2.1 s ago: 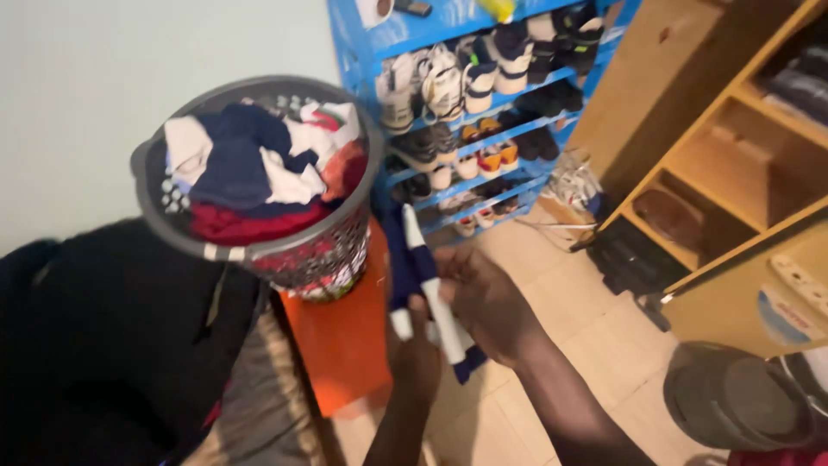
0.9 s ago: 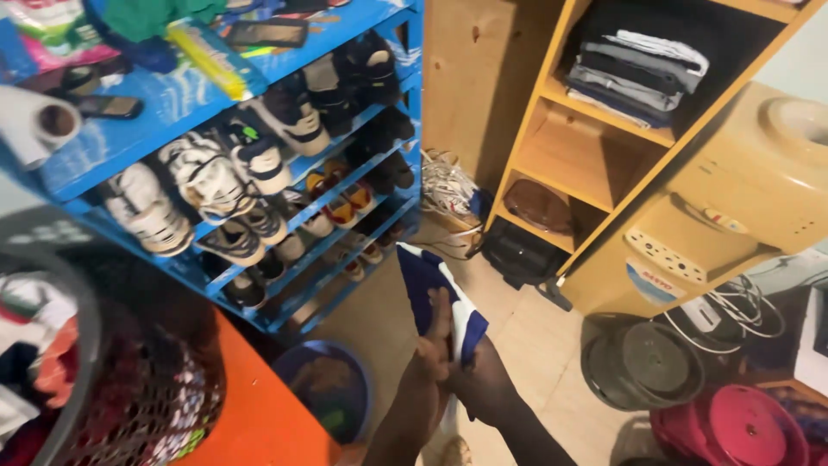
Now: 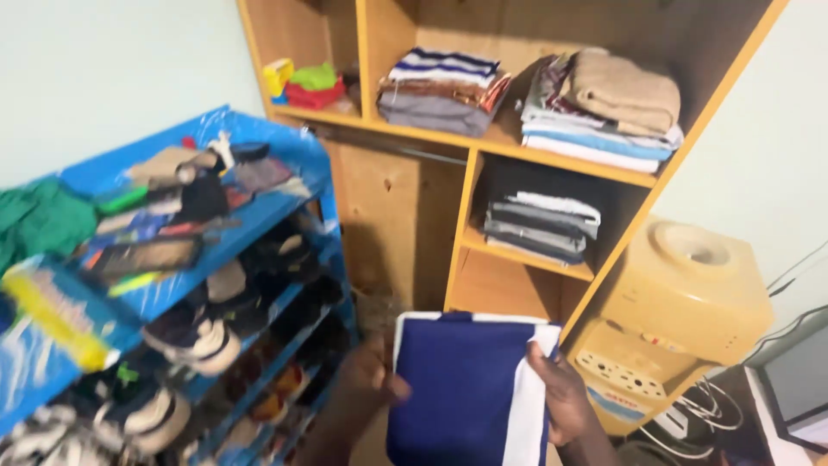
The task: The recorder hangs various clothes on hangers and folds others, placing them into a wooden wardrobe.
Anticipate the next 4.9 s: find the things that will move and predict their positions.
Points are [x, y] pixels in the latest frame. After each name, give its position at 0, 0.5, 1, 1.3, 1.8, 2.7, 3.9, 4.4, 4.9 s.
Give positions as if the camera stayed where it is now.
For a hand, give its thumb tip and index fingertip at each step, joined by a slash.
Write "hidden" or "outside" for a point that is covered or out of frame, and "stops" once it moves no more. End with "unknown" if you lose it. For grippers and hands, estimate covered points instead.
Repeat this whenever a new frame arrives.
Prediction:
navy folded garment with white band: [468, 388] [412, 302] [438, 135] [472, 74] [461, 55] [463, 62] [447, 44] [457, 53] hidden
left hand: [399, 368]/[415, 340] [377, 320]/[381, 296] [390, 133]/[377, 119] [425, 61]/[414, 37] [437, 40]/[430, 33] [466, 72]/[467, 61] [441, 94]/[438, 65] [390, 182]/[369, 172] [324, 351]/[309, 348]
right hand: [533, 351]/[516, 349] [439, 330]/[443, 321] [505, 160]/[486, 157] [525, 74]/[500, 84] [495, 65]/[508, 53] [465, 82]/[473, 65] [500, 98]/[516, 91] [454, 162]/[446, 155] [378, 262]/[348, 287]

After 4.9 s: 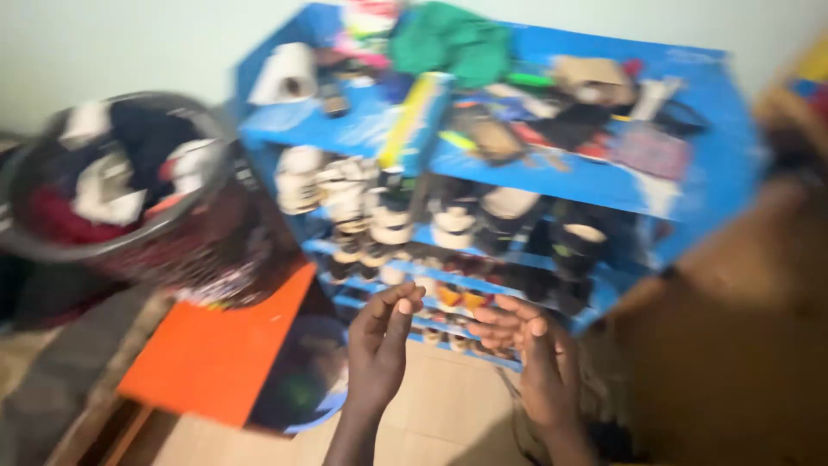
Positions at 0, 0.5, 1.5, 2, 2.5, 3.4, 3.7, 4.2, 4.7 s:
left hand: [401, 306]/[410, 290] outside outside outside outside outside outside outside outside
right hand: [537, 325]/[499, 301] [131, 447]/[120, 444] outside outside outside outside outside outside outside

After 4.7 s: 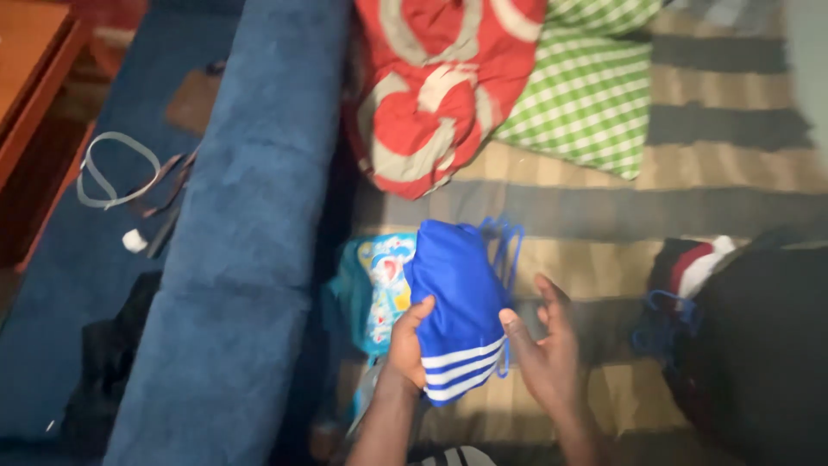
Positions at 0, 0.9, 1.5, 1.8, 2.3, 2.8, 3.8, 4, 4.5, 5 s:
blue shorts with three white stripes: [457, 308] [576, 402] outside outside outside outside hidden hidden hidden hidden
left hand: [429, 302]/[457, 296] [486, 339]/[543, 338] outside outside outside outside unknown
right hand: [504, 319]/[529, 280] [675, 394]/[611, 364] outside outside outside outside unknown

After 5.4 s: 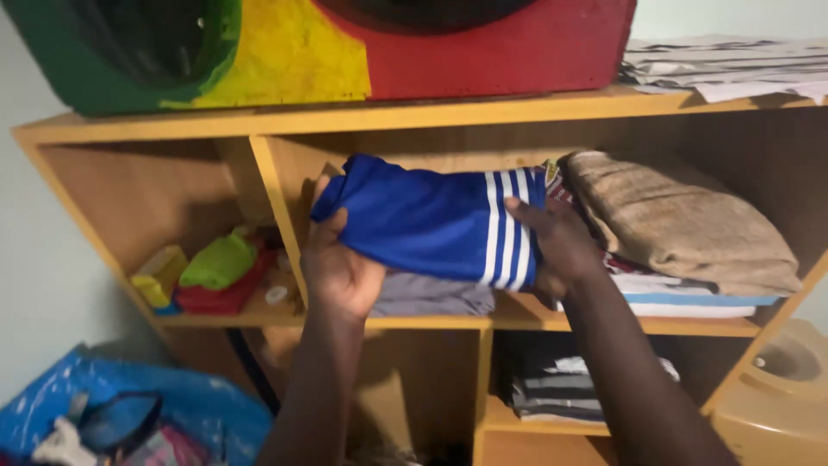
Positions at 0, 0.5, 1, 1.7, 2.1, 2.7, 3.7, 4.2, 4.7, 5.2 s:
blue shorts with three white stripes: [430, 223] [423, 213] [439, 211] [420, 218] [408, 229] [407, 226] hidden hidden hidden hidden
left hand: [345, 216]/[334, 175] [348, 215]/[354, 191] [377, 202]/[373, 188] [446, 211]/[435, 188] [437, 231]/[425, 203] [427, 298]/[388, 256] outside unknown
right hand: [511, 202]/[501, 198] [486, 207]/[482, 204] [501, 209]/[496, 194] [456, 201]/[452, 181] [440, 227]/[439, 197] [477, 276]/[501, 237] outside unknown

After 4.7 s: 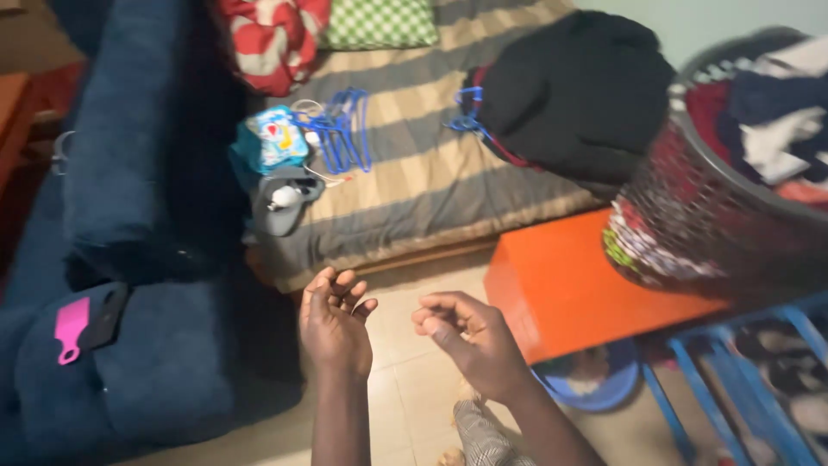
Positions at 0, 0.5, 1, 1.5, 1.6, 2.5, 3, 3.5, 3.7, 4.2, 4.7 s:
black jacket on a blue hanger: [576, 97] [576, 97] [576, 97] [576, 97] [576, 97] [556, 90] [563, 95] [557, 44] [563, 44] [533, 39] [450, 101]
left hand: [323, 281]/[331, 271] [393, 126]/[404, 125] [366, 62]/[375, 65] [397, 42]/[406, 45] [401, 42]/[409, 46] [405, 55]/[411, 63] [412, 47]/[417, 61] [421, 44]/[426, 52] [437, 32]/[441, 40] outside outside/[469, 3]
right hand: [434, 322]/[427, 302] [447, 152]/[437, 146] [402, 73]/[396, 73] [430, 72]/[428, 82] [434, 84]/[433, 94] [445, 99]/[450, 112] [442, 116]/[453, 115] [455, 55]/[463, 55] [493, 29]/[499, 32] outside outside

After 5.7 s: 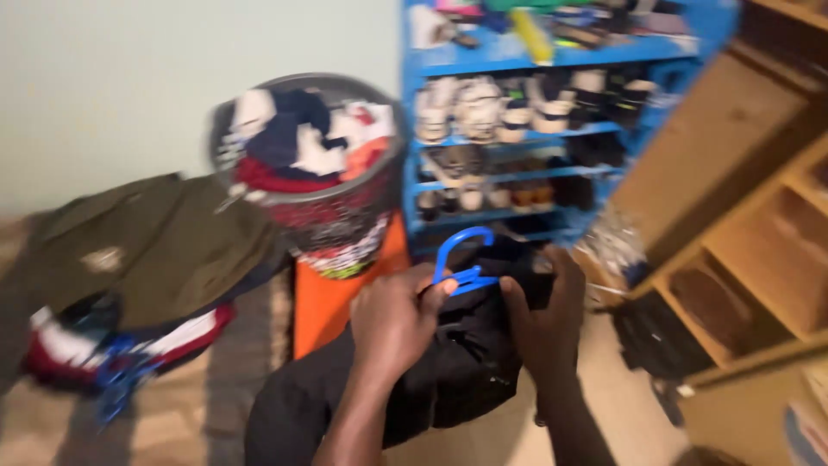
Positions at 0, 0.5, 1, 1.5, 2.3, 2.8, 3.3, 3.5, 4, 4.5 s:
black jacket on a blue hanger: [427, 362] [592, 257] [650, 184] [686, 139] [760, 125] [756, 135] [716, 136] [702, 131] [695, 110] [700, 105]
left hand: [458, 286]/[449, 280] [580, 236]/[582, 231] [655, 182]/[657, 180] [701, 132]/[704, 133] [793, 121]/[799, 116] [786, 119]/[790, 111] [718, 88]/[719, 89] [705, 89]/[707, 90] [701, 87]/[705, 88] [708, 83]/[711, 83]
right hand: [501, 287]/[536, 260] [585, 279]/[599, 266] [586, 242]/[632, 235] [649, 183]/[699, 169] [739, 144]/[783, 133] [764, 141]/[817, 131] [705, 120]/[746, 104] [682, 112]/[719, 100] [675, 106]/[710, 98] [682, 100]/[707, 90]

